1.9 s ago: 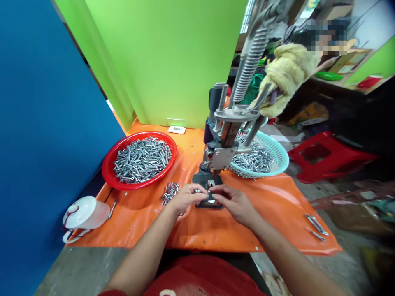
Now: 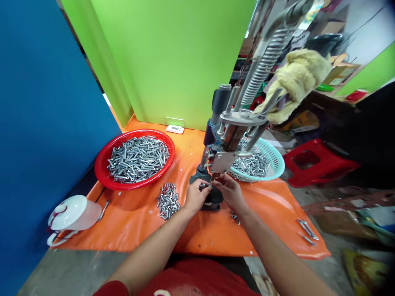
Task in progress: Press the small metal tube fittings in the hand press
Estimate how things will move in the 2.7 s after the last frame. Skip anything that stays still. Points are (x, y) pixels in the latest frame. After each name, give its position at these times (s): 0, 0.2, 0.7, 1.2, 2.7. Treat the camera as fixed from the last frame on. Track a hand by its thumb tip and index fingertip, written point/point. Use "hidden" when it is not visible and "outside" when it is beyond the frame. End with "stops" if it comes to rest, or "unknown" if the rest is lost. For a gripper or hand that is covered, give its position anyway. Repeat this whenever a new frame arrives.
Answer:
press lever with yellow cloth-wrapped handle: (296, 81) (296, 81) (296, 81) (334, 188) (243, 201)

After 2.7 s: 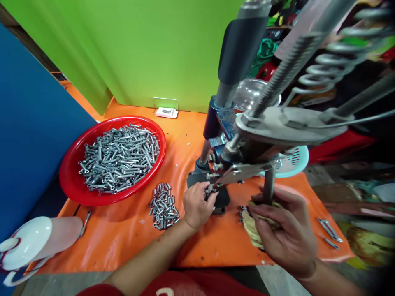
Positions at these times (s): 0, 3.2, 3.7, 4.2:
press lever with yellow cloth-wrapped handle: (262, 222) outside stops
left hand: (213, 191)/(208, 185) (169, 237)/(173, 223) (142, 221)/(147, 212) (151, 221)/(155, 218)
right hand: (253, 208)/(250, 204) (284, 115)/(308, 89) unknown

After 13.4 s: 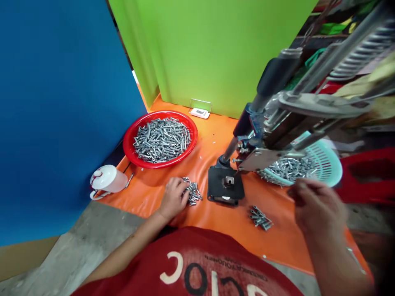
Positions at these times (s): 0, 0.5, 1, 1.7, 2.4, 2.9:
small metal tube fitting: hidden hidden (229, 192) (228, 181) stops
left hand: (188, 190)/(190, 186) (202, 199)/(203, 201) (228, 191)/(225, 188) (227, 184)/(230, 178) (227, 183)/(231, 179) (234, 182)/(233, 180)
right hand: (296, 180)/(298, 179) (235, 204)/(232, 202) (235, 196)/(232, 193) (232, 184)/(229, 181) (259, 208)/(257, 206) (246, 185)/(244, 181)

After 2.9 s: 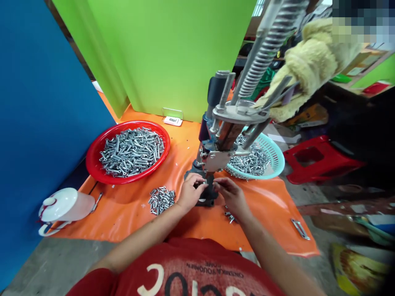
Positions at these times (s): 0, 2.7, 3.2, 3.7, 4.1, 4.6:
press lever with yellow cloth-wrapped handle: (309, 64) (260, 231) (228, 194) (312, 193) (308, 66) (308, 66)
left hand: (206, 184)/(205, 182) (204, 187)/(203, 181) (205, 186)/(203, 180) (195, 181)/(194, 182) (173, 196)/(172, 196) (202, 197)/(204, 197)
right hand: (216, 184)/(215, 181) (246, 205)/(251, 202) (226, 192)/(225, 187) (277, 178)/(286, 190) (282, 133)/(262, 133) (203, 197)/(202, 192)

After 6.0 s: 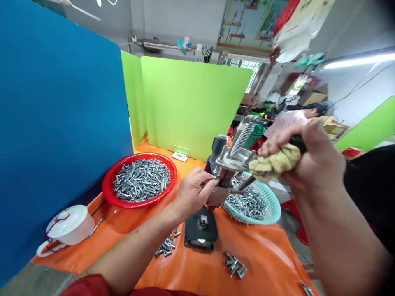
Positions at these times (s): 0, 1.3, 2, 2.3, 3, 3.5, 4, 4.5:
press lever with yellow cloth-wrapped handle: (278, 160) (267, 145) (273, 140) stops
small metal tube fitting: (213, 178) (195, 216) (202, 220) stops
left hand: (216, 180)/(217, 183) (204, 215)/(201, 216) (202, 225)/(203, 215) (202, 222)/(204, 216) (204, 225)/(204, 213) (207, 220)/(206, 218) stops
right hand: (313, 121)/(281, 142) (284, 144)/(281, 133) (208, 222)/(207, 222) (210, 221)/(208, 217) (224, 255)/(224, 256) (210, 215)/(212, 213) (209, 217)/(211, 215) (207, 218)/(210, 217)

